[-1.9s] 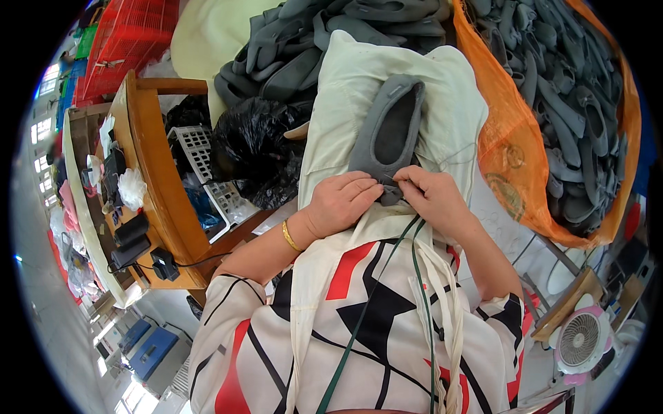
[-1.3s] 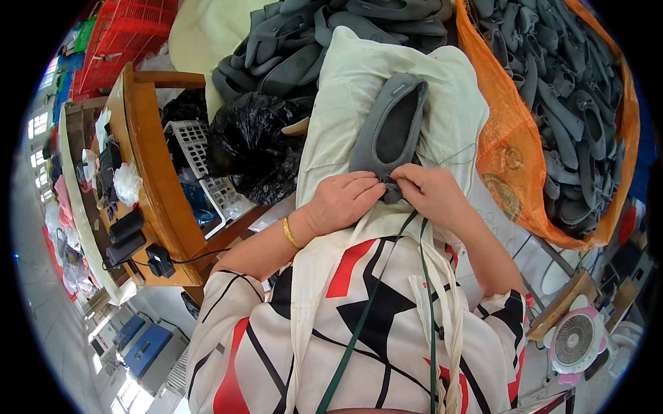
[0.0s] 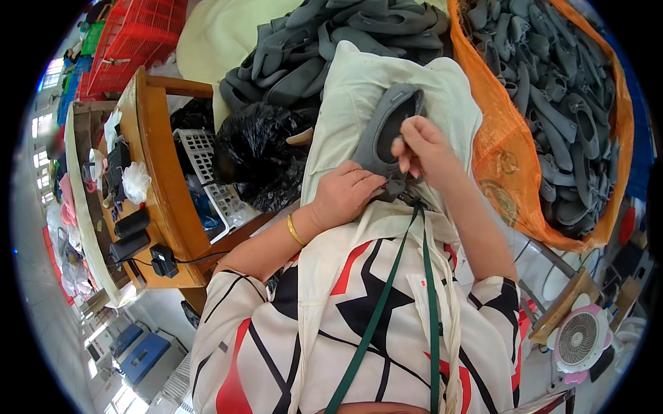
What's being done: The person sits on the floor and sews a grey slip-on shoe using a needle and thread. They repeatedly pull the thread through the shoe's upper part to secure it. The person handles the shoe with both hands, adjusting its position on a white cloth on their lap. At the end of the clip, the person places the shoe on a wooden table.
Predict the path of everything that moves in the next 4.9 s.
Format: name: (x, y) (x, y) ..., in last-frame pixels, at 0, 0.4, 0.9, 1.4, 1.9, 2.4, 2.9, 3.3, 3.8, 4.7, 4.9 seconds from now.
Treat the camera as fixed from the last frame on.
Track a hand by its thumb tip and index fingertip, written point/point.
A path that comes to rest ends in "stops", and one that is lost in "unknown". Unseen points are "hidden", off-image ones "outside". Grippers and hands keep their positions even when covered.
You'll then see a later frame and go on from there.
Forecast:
sewing needle with thread: (400, 132) (609, 132) (390, 180) (389, 184) (387, 183) (386, 181) (383, 177) (375, 174) (372, 139) (378, 154) (386, 144)
right hand: (408, 125)/(406, 135) (613, 131)/(610, 136) (399, 184)/(397, 181) (404, 194)/(398, 187) (399, 196)/(398, 193) (391, 189)/(394, 187) (388, 175)/(391, 175) (382, 174)/(385, 173) (380, 134)/(386, 145) (398, 172)/(394, 169) (394, 161)/(400, 163)

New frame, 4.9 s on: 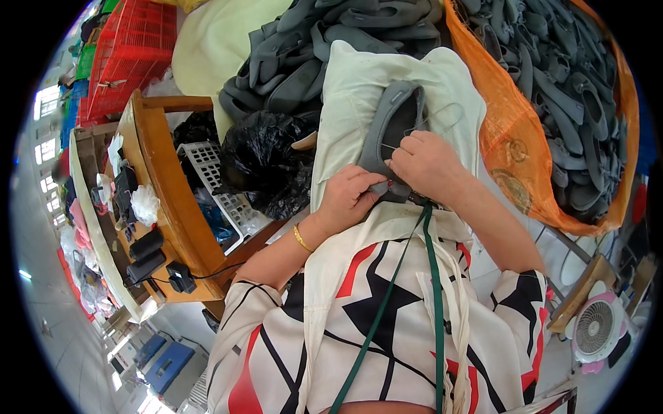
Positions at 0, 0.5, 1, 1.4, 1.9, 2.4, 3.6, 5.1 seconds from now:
grey slip-on shoe with bow: (392, 132) (394, 136) (377, 116) (363, 148) (375, 139) (374, 137) (378, 140) (380, 143)
sewing needle with thread: (390, 147) (409, 118) (471, 117) (498, 136) (369, 100) (365, 111) (390, 96) (404, 123)
left hand: (377, 190)/(384, 180) (385, 185)/(375, 174) (329, 145)/(320, 135) (340, 91)/(337, 79) (361, 117)/(337, 110) (358, 128)/(348, 119) (353, 113)/(353, 123) (366, 109)/(339, 115)
right hand: (399, 163)/(406, 166) (404, 130)/(416, 140) (479, 116)/(482, 122) (502, 135)/(506, 138) (373, 103)/(373, 91) (374, 123)/(369, 109) (391, 98)/(404, 104) (412, 125)/(414, 124)

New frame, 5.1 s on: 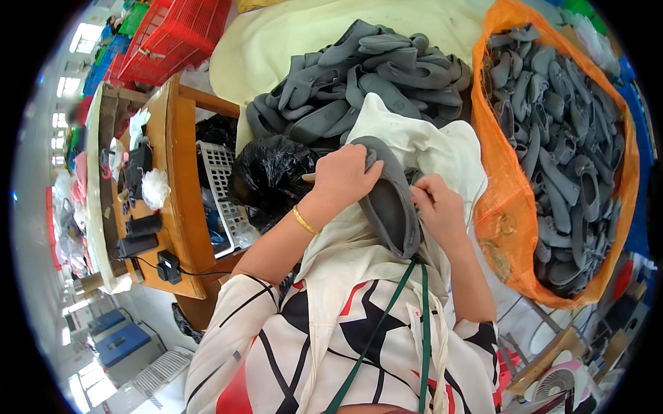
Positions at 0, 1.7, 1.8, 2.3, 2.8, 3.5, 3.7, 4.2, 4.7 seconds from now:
sewing needle with thread: (411, 186) (376, 172) (376, 171) (374, 169) (369, 163) (519, 157) (548, 167) (404, 145) (412, 134)
left hand: (382, 167)/(358, 165) (362, 166)/(363, 170) (362, 166)/(364, 170) (361, 166)/(366, 169) (365, 165)/(364, 168) (366, 165)/(365, 169) (369, 166)/(364, 168) (377, 183)/(371, 164) (372, 167)/(375, 147)
right hand: (418, 190)/(420, 189) (390, 184)/(387, 178) (391, 182)/(387, 177) (386, 179)/(386, 175) (380, 162)/(385, 163) (531, 157)/(538, 165) (563, 168)/(565, 171) (407, 148)/(408, 145) (423, 125)/(410, 150)

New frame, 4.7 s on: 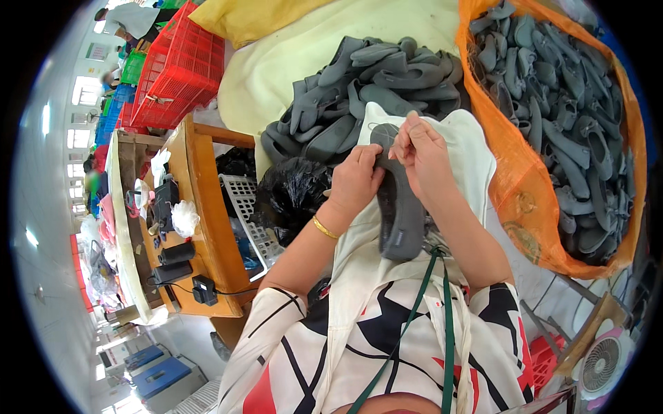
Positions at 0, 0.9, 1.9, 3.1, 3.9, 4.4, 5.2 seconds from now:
grey slip-on shoe with bow: (398, 195) (407, 235) (398, 240) (411, 235) (403, 236) (403, 238) (409, 237)
sewing needle with thread: (404, 126) (461, 211) (423, 212) (559, 242) (431, 240) (428, 211) (553, 229)
left hand: (380, 168)/(378, 148) (426, 206)/(416, 207) (416, 206)/(412, 211) (426, 211)/(421, 205) (438, 219)/(430, 228) (421, 210)/(417, 212) (423, 216)/(420, 214)
right hand: (412, 116)/(405, 141) (463, 215)/(468, 213) (432, 214)/(434, 214) (574, 248)/(569, 255) (434, 246)/(437, 241) (435, 213)/(437, 212) (571, 231)/(565, 238)

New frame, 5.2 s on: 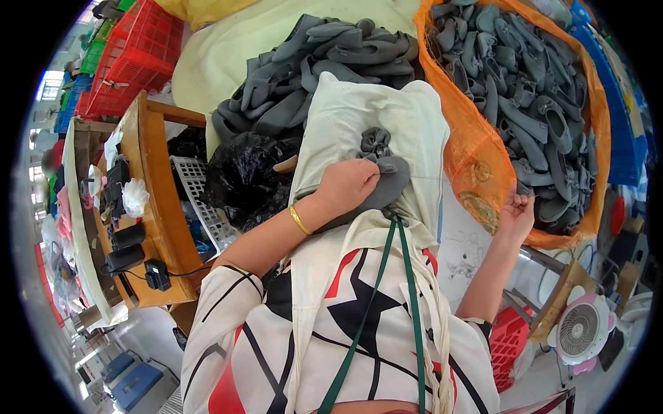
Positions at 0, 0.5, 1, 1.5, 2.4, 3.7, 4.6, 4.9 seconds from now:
grey slip-on shoe with bow: (363, 199) (365, 195) (361, 198) (357, 195) (355, 196) (365, 192) (348, 197) (343, 197)
sewing needle with thread: (513, 194) (538, 184) (474, 165) (390, 186) (386, 174) (421, 189) (383, 170) (381, 170)
left hand: (377, 176)/(373, 175) (376, 175)/(372, 178) (377, 167)/(372, 167) (375, 161)/(372, 163) (376, 168)/(374, 171) (372, 191)/(370, 194) (380, 196)/(379, 197) (376, 195)/(378, 195)
right hand: (532, 196)/(526, 202) (564, 188)/(560, 189) (478, 163)/(478, 158) (395, 191)/(410, 188) (389, 181)/(400, 180) (431, 192)/(430, 188) (386, 173)/(396, 179) (383, 171)/(391, 177)

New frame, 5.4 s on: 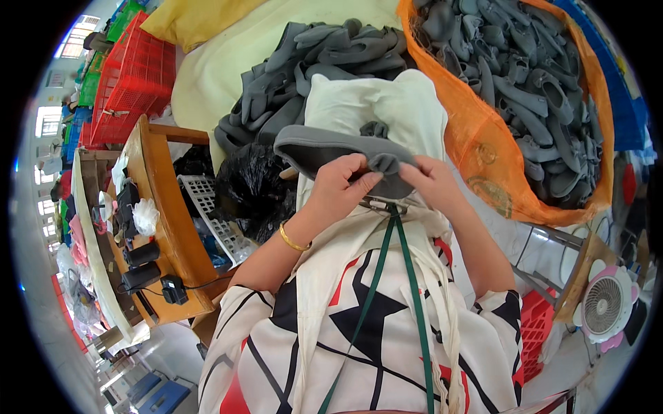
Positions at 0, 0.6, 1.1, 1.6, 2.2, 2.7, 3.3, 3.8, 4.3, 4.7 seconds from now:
sewing needle with thread: (402, 166) (454, 141) (384, 155) (393, 173) (376, 200) (374, 208) (377, 213) (380, 217) (378, 205) (373, 198)
small grey fabric bow: hidden (373, 136) (377, 160) (367, 187) (373, 208) (375, 218) (381, 223) (383, 228) (377, 217) (368, 203)
left hand: (375, 178)/(373, 172) (371, 142)/(366, 139) (375, 166)/(371, 155) (364, 195)/(363, 181) (362, 210)/(363, 198) (363, 218)/(364, 207) (368, 228)/(369, 215) (369, 232)/(370, 220) (372, 225)/(373, 214) (373, 209)/(371, 203)
right hand: (399, 168)/(408, 179) (462, 135)/(453, 140) (384, 158)/(387, 160) (395, 175)/(391, 165) (388, 207)/(381, 201) (385, 212)/(375, 208) (384, 218)/(382, 218) (387, 221)/(382, 220) (381, 212)/(375, 202) (383, 196)/(383, 190)

